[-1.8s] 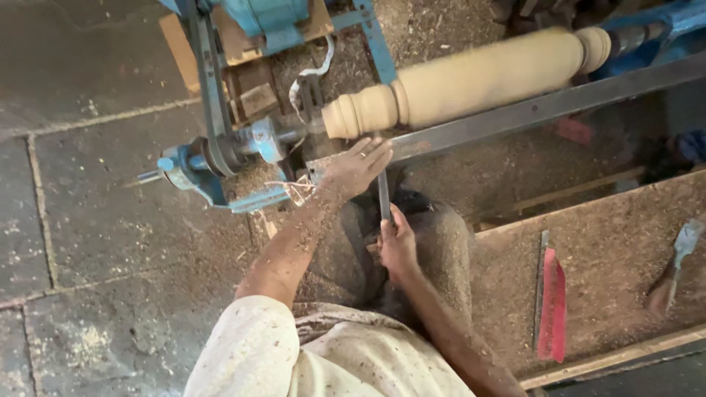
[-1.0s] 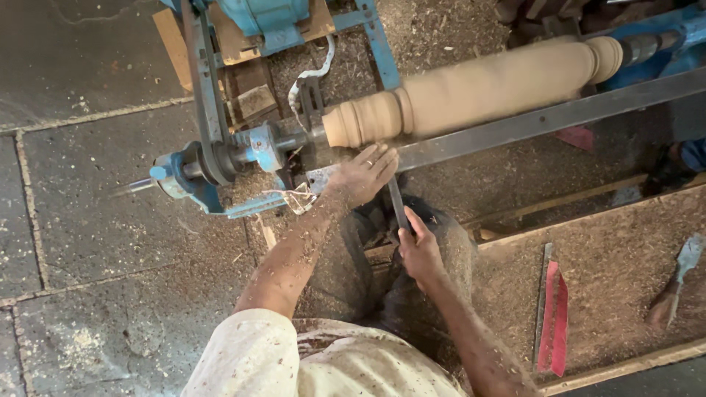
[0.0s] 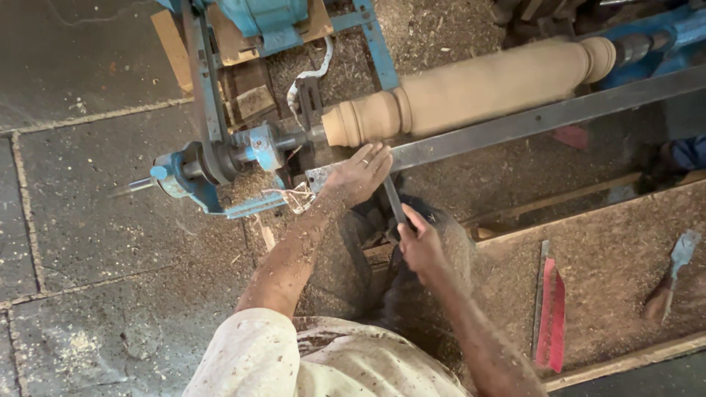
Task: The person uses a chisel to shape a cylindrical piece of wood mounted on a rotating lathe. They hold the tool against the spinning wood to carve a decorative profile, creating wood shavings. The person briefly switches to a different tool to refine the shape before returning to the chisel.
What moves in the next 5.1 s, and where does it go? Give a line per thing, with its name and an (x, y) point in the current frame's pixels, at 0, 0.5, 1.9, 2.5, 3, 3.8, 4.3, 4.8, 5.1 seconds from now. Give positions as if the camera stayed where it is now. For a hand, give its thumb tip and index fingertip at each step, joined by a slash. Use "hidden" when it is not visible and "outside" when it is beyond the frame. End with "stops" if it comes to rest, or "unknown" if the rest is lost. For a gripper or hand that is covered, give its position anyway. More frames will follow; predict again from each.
left hand: (378, 175)/(387, 154) (378, 185)/(393, 167) (371, 179)/(385, 159) stops
right hand: (400, 227)/(401, 208) (394, 228)/(397, 209) (414, 216)/(410, 196) (402, 219)/(402, 199) (389, 227)/(391, 209) (393, 222)/(393, 205) (401, 219)/(398, 202) (410, 216)/(405, 198) (399, 220)/(398, 201)

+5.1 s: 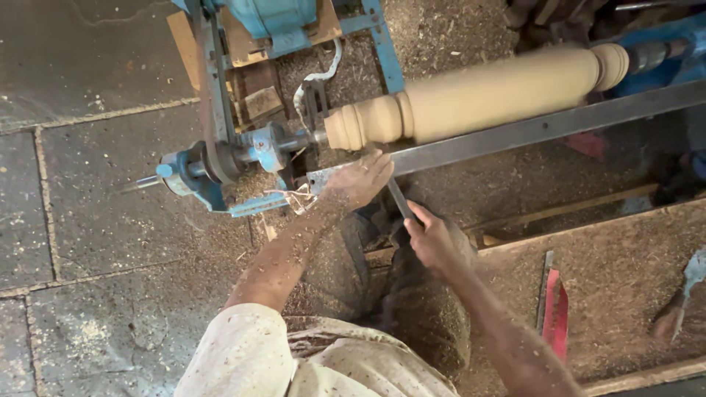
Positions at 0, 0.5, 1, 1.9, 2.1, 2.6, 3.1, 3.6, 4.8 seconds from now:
long dark steel chisel: (404, 208) (390, 215) (395, 214) (411, 205) (415, 200) (394, 212) (404, 213) (412, 210) (390, 216)
right hand: (405, 221)/(404, 202) (387, 227)/(390, 210) (393, 223)/(396, 205) (408, 210)/(405, 192) (416, 206)/(415, 189) (390, 231)/(395, 211) (404, 232)/(406, 210) (418, 226)/(419, 205) (384, 232)/(393, 211)

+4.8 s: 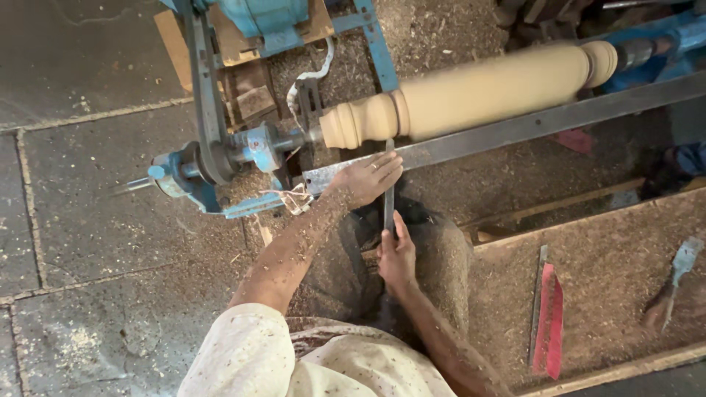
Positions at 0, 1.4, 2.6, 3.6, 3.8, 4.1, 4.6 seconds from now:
long dark steel chisel: (388, 216) (405, 205) (414, 205) (396, 211) (401, 210) (412, 205) (392, 210)
right hand: (382, 232)/(391, 211) (409, 222)/(408, 202) (416, 216)/(414, 196) (394, 231)/(400, 209) (400, 230)/(404, 209) (416, 227)/(417, 204) (390, 228)/(394, 209)

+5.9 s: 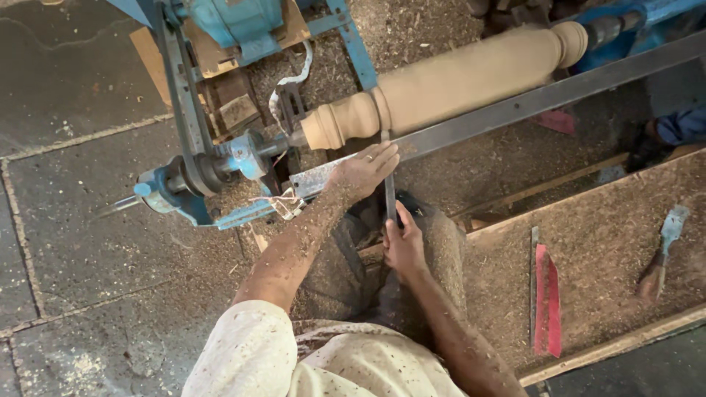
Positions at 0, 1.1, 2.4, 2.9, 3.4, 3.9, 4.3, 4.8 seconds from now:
long dark steel chisel: (390, 206) (388, 210) (376, 212) (374, 212) (389, 209) stops
left hand: (381, 173)/(394, 155) (356, 183)/(367, 162) (355, 182)/(360, 164) (355, 178)/(361, 161) stops
right hand: (388, 223)/(393, 202) (392, 224)/(390, 203) (380, 231)/(380, 213) (378, 231)/(378, 212) (393, 224)/(392, 204) (389, 223)/(388, 204) stops

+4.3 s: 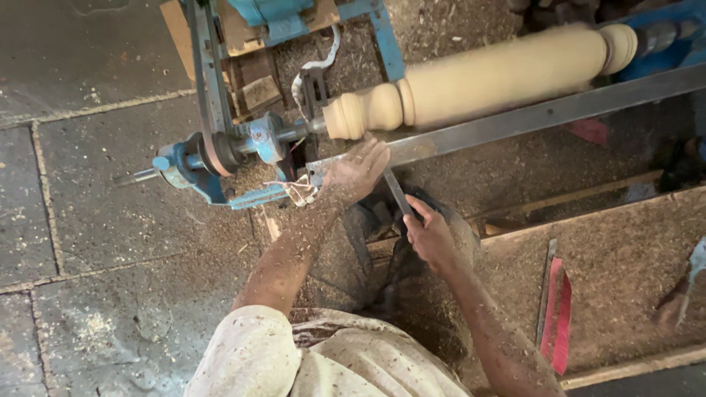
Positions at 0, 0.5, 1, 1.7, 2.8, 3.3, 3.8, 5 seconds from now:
long dark steel chisel: (403, 203) (402, 203) (398, 204) (384, 209) (404, 204) (415, 204) (403, 211) (486, 298)
left hand: (375, 168)/(383, 149) (375, 169)/(383, 149) (379, 167)/(387, 149) (387, 172)/(390, 151) (386, 174)/(396, 155) (388, 173)/(397, 155) (465, 193)/(482, 176) (265, 197)/(252, 174)
right hand: (405, 217)/(405, 197) (404, 217)/(403, 199) (398, 216)/(397, 198) (380, 221)/(385, 204) (406, 222)/(407, 203) (418, 219)/(418, 199) (412, 233)/(413, 222) (452, 312)/(472, 289)

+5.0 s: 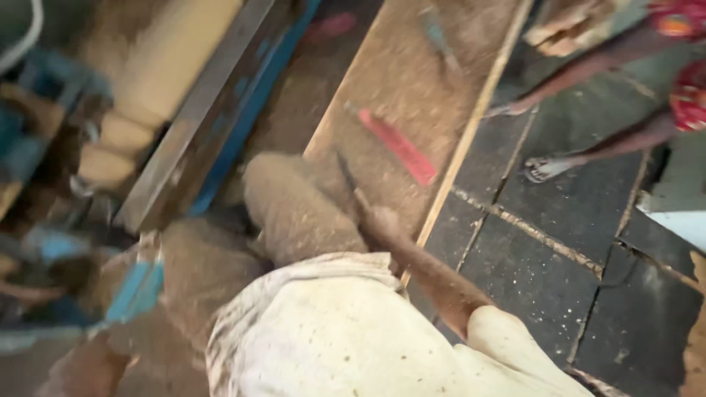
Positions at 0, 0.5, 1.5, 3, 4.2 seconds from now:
long dark steel chisel: (356, 193) (357, 210) stops
narrow flat steel turning tool: (369, 152) (369, 152) (397, 179) outside (292, 169)
left hand: (141, 318)/(117, 316) (177, 297)/(159, 285) (196, 217)/(133, 216) (270, 154)/(259, 142) (207, 226)/(204, 221)
right hand: (364, 225)/(358, 199) (387, 198)/(392, 195) (394, 207)/(400, 202) outside (326, 194)/(323, 194)

